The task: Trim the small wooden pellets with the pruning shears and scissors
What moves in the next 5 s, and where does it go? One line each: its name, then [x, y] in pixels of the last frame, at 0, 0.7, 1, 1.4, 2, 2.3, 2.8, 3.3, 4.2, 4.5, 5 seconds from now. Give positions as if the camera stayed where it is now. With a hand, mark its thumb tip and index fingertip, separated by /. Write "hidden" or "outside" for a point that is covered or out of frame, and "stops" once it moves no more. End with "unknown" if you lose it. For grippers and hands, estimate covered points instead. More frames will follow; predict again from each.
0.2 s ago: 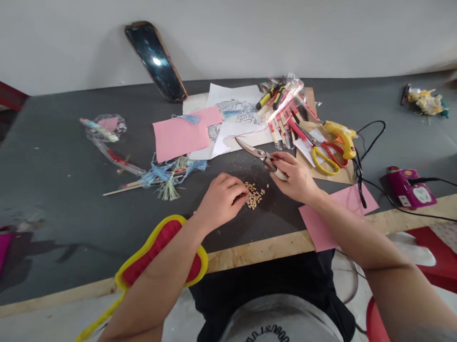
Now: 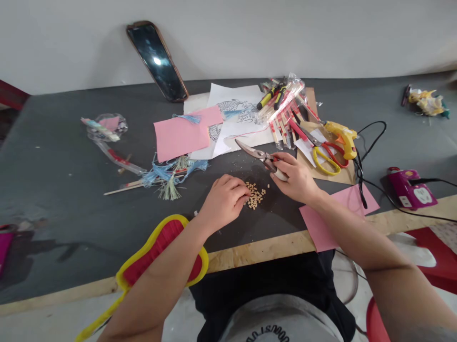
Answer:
pruning shears with red and white handles: [266, 159] [266, 159] [265, 159] [261, 166] [269, 153] [283, 144] [282, 140] [282, 144] [279, 145] [272, 149] [256, 170]
small wooden pellet: hidden [238, 180] [232, 177] [222, 175] [237, 177] hidden hidden hidden hidden hidden hidden
small wooden pellet: hidden hidden hidden hidden hidden hidden hidden hidden hidden [245, 178] [223, 172]
left hand: [247, 194]/[249, 197] [237, 177]/[241, 178] [231, 174]/[229, 173] [223, 175]/[218, 173] [236, 177]/[235, 176] [244, 180]/[247, 180] [247, 170]/[253, 169] [240, 185]/[254, 186] [256, 184]/[255, 188] [248, 175]/[244, 177] [226, 174]/[221, 163]
right hand: [273, 174]/[269, 173] [273, 175]/[270, 174] [273, 176]/[268, 175] [274, 182]/[261, 174] [277, 173]/[268, 162] [284, 163]/[275, 149] [285, 160]/[276, 148] [284, 162]/[275, 150] [283, 163]/[274, 153] [281, 168]/[270, 158] [274, 181]/[261, 174]

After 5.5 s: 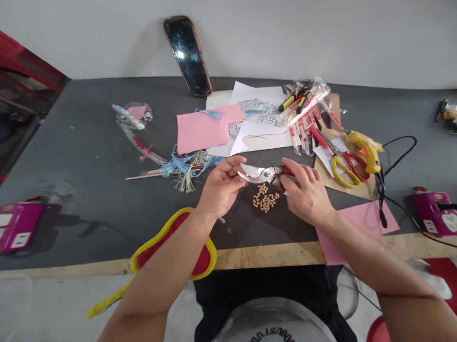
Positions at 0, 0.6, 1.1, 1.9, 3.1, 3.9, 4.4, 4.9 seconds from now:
left hand: [250, 177]/[245, 161] [249, 177]/[244, 163] [250, 179]/[244, 166] [248, 181]/[243, 167] [251, 180]/[242, 163] [249, 178]/[239, 163] [248, 177]/[236, 161] [249, 178]/[235, 160]

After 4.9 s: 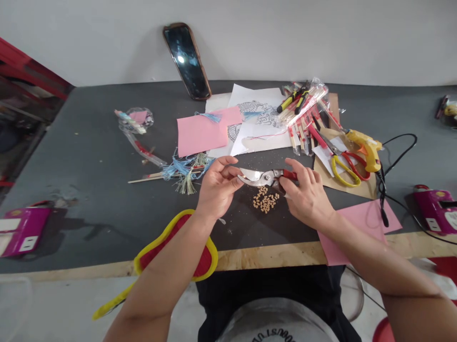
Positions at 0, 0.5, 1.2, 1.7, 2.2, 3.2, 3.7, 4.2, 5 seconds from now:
pruning shears with red and white handles: [271, 178] [271, 179] [270, 178] [272, 180] [282, 167] [290, 161] [287, 162] [274, 174] [273, 175]
left hand: [248, 179]/[235, 162] [247, 179]/[236, 163] [247, 180]/[236, 163] [248, 182]/[237, 167] [244, 178]/[238, 164] [262, 194]/[262, 195] [260, 192]/[262, 196] [247, 174]/[245, 175] [252, 175]/[247, 179]
right hand: [289, 188]/[278, 181] [289, 191]/[277, 185] [288, 188]/[278, 183] [286, 188]/[287, 190] [286, 180]/[290, 180] [289, 173]/[290, 174] [287, 175]/[288, 178] [291, 187]/[282, 179] [288, 186]/[282, 182]

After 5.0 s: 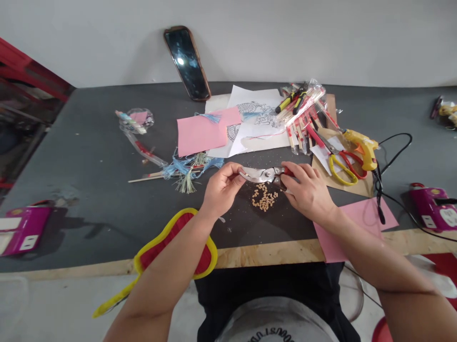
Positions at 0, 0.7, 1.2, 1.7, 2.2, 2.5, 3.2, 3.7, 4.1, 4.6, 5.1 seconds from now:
pruning shears with red and white handles: [271, 174] [272, 175] [272, 174] [272, 174] [285, 161] [287, 160] [289, 158] [281, 164] [282, 163] [281, 164] [272, 172]
small wooden pellet: hidden hidden hidden hidden hidden hidden [261, 170] [241, 165] [239, 165] [240, 167] [244, 176]
left hand: [251, 173]/[246, 178] [251, 176]/[246, 180] [252, 176]/[249, 178] [251, 176]/[248, 179] [259, 187]/[261, 190] [254, 181]/[258, 182] [262, 169]/[260, 172] [242, 167]/[237, 168] [242, 170]/[240, 162] [242, 170]/[240, 160] [250, 176]/[239, 153]
right hand: [286, 185]/[280, 181] [286, 181]/[280, 179] [289, 181]/[281, 180] [290, 183]/[283, 182] [288, 175]/[290, 176] [288, 172]/[289, 173] [289, 173]/[289, 170] [285, 180]/[284, 176] [286, 179]/[284, 176] [285, 180]/[283, 176] [289, 186]/[280, 179]

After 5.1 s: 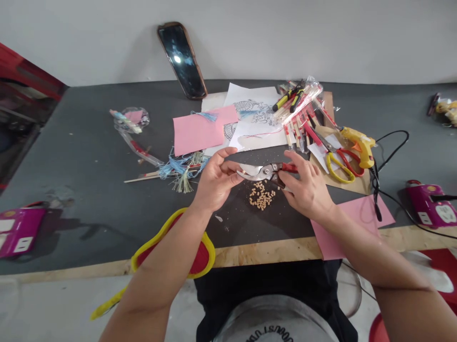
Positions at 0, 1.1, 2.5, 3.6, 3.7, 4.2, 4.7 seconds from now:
small wooden pellet: [241, 175] hidden hidden hidden hidden [251, 184] [250, 185]
left hand: [246, 175]/[235, 152] [247, 177]/[238, 152] [250, 175]/[243, 163] [251, 181]/[250, 181] [252, 181]/[251, 182] stops
right hand: [286, 184]/[277, 177] [284, 186]/[277, 179] [286, 179]/[282, 161] [285, 182]/[279, 179] [285, 183]/[280, 181] [283, 184]/[286, 188] [287, 181]/[281, 179]

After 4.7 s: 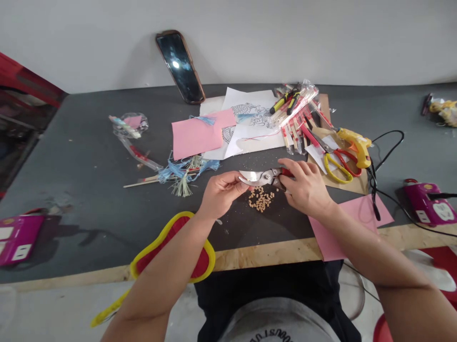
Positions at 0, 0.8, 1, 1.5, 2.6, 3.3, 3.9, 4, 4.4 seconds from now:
pruning shears with red and white handles: [270, 177] [271, 178] [271, 178] [270, 178] [271, 179] [271, 175] [273, 176] [279, 167] [274, 171]
small wooden pellet: [249, 187] [250, 187] [250, 187] [248, 190] [249, 188] [249, 184] [245, 180] [246, 178] [258, 191]
left hand: [250, 184]/[251, 187] [250, 183]/[251, 190] [249, 183]/[250, 190] [250, 186]/[253, 191] [249, 185]/[252, 193] [252, 184]/[255, 183] [248, 180]/[250, 183] [248, 180]/[249, 181] [260, 192]/[262, 196]
right hand: [286, 183]/[279, 181] [281, 186]/[283, 188] [281, 186]/[283, 189] [285, 182]/[278, 181] [278, 187]/[285, 190] [282, 184]/[280, 184] [275, 186]/[286, 188] [278, 180]/[287, 183] [276, 184]/[281, 188]

